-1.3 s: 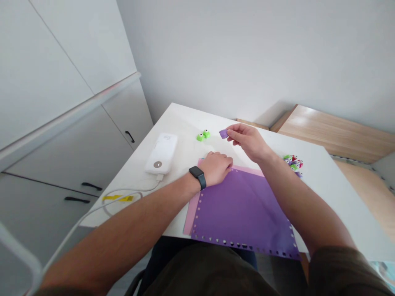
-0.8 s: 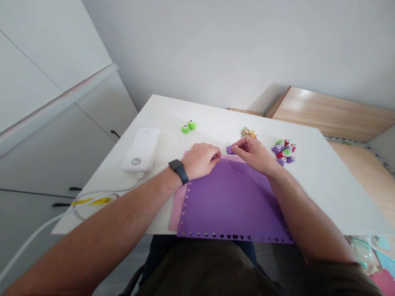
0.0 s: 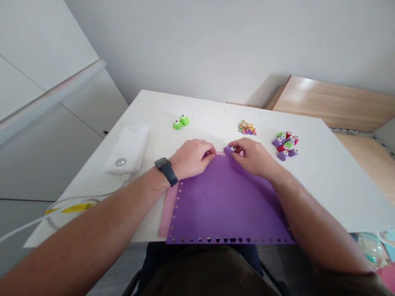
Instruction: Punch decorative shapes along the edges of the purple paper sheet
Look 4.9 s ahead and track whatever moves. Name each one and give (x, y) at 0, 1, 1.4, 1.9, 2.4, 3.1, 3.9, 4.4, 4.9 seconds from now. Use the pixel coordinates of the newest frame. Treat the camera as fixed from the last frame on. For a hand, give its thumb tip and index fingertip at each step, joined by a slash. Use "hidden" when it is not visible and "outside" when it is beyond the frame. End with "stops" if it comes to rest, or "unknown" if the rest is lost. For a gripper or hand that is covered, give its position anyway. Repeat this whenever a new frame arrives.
right hand: (235, 154)/(228, 147) (230, 155)/(229, 152) (229, 155)/(229, 152) (228, 158)/(228, 156) (229, 159)/(227, 156) (229, 159)/(227, 155) (237, 157)/(234, 158) stops

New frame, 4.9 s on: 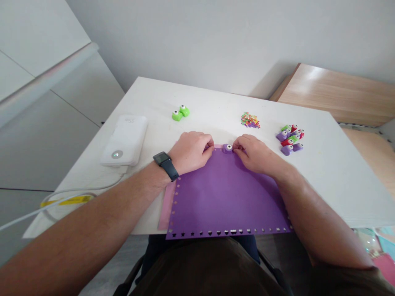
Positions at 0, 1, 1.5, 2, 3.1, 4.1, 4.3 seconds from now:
left hand: (212, 148)/(211, 149) (213, 147)/(211, 149) (212, 147)/(211, 149) (212, 147)/(211, 149) (219, 155)/(232, 149) (215, 151)/(223, 138) (216, 152)/(222, 140)
right hand: (237, 149)/(234, 151) (232, 155)/(226, 148) (232, 153)/(225, 148) (234, 152)/(227, 145) (233, 154)/(229, 158) (233, 154)/(227, 150) (231, 154)/(226, 145)

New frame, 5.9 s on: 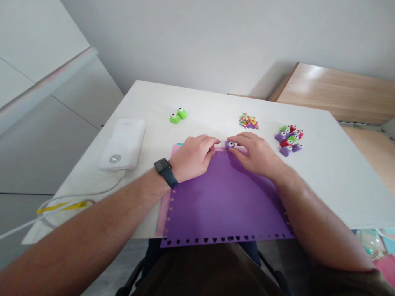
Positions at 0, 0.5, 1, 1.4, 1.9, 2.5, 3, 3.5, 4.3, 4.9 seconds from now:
small purple craft punch: (230, 146) (230, 147) (236, 144) (238, 142) hidden hidden hidden hidden (237, 144) (237, 144)
right hand: (232, 149)/(226, 142) (232, 150)/(226, 144) (236, 146)/(233, 141) (237, 143)/(234, 136) (228, 148)/(228, 149) (229, 146)/(228, 148) (228, 148)/(228, 150) (228, 148)/(227, 150) (227, 146)/(228, 149) (245, 128)/(243, 130)

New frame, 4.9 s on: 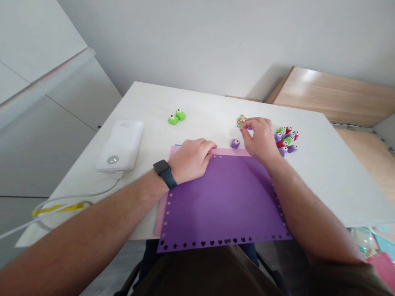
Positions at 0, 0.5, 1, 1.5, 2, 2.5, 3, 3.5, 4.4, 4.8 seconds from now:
small purple craft punch: (235, 144) (235, 144) (235, 144) (228, 148) (227, 147) (226, 148) (225, 152) stops
right hand: (243, 130)/(240, 131) (249, 127)/(248, 126) (237, 146)/(234, 142) (233, 151)/(226, 147) (232, 150)/(226, 147) (231, 151)/(225, 148) (231, 155)/(224, 152) (232, 158)/(225, 153) (231, 154)/(226, 152) (229, 150)/(228, 151)

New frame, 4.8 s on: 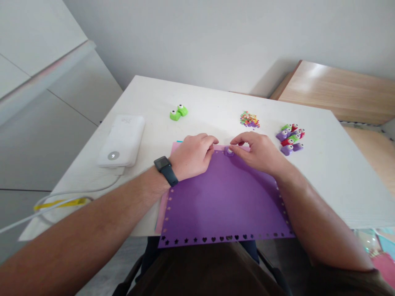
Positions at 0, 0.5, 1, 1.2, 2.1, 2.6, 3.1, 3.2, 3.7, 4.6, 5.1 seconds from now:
left hand: (211, 149)/(218, 145) (211, 148)/(218, 145) (218, 152)/(223, 146) (218, 153)/(221, 147) (215, 150)/(218, 147) (217, 149)/(217, 148) (216, 149)/(217, 148) (216, 149)/(217, 148) (221, 151)/(233, 145) (219, 154)/(233, 148) (221, 156)/(232, 149)

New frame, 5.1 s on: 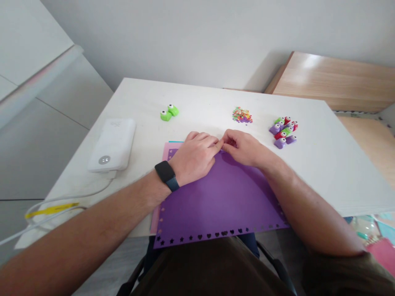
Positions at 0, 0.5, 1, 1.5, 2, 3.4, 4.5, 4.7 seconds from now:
left hand: (214, 154)/(225, 146) (209, 149)/(215, 139) (210, 151)/(214, 145) (208, 149)/(212, 147) (207, 149)/(211, 147) (214, 152)/(228, 144) (215, 154)/(228, 147) (215, 154)/(227, 147)

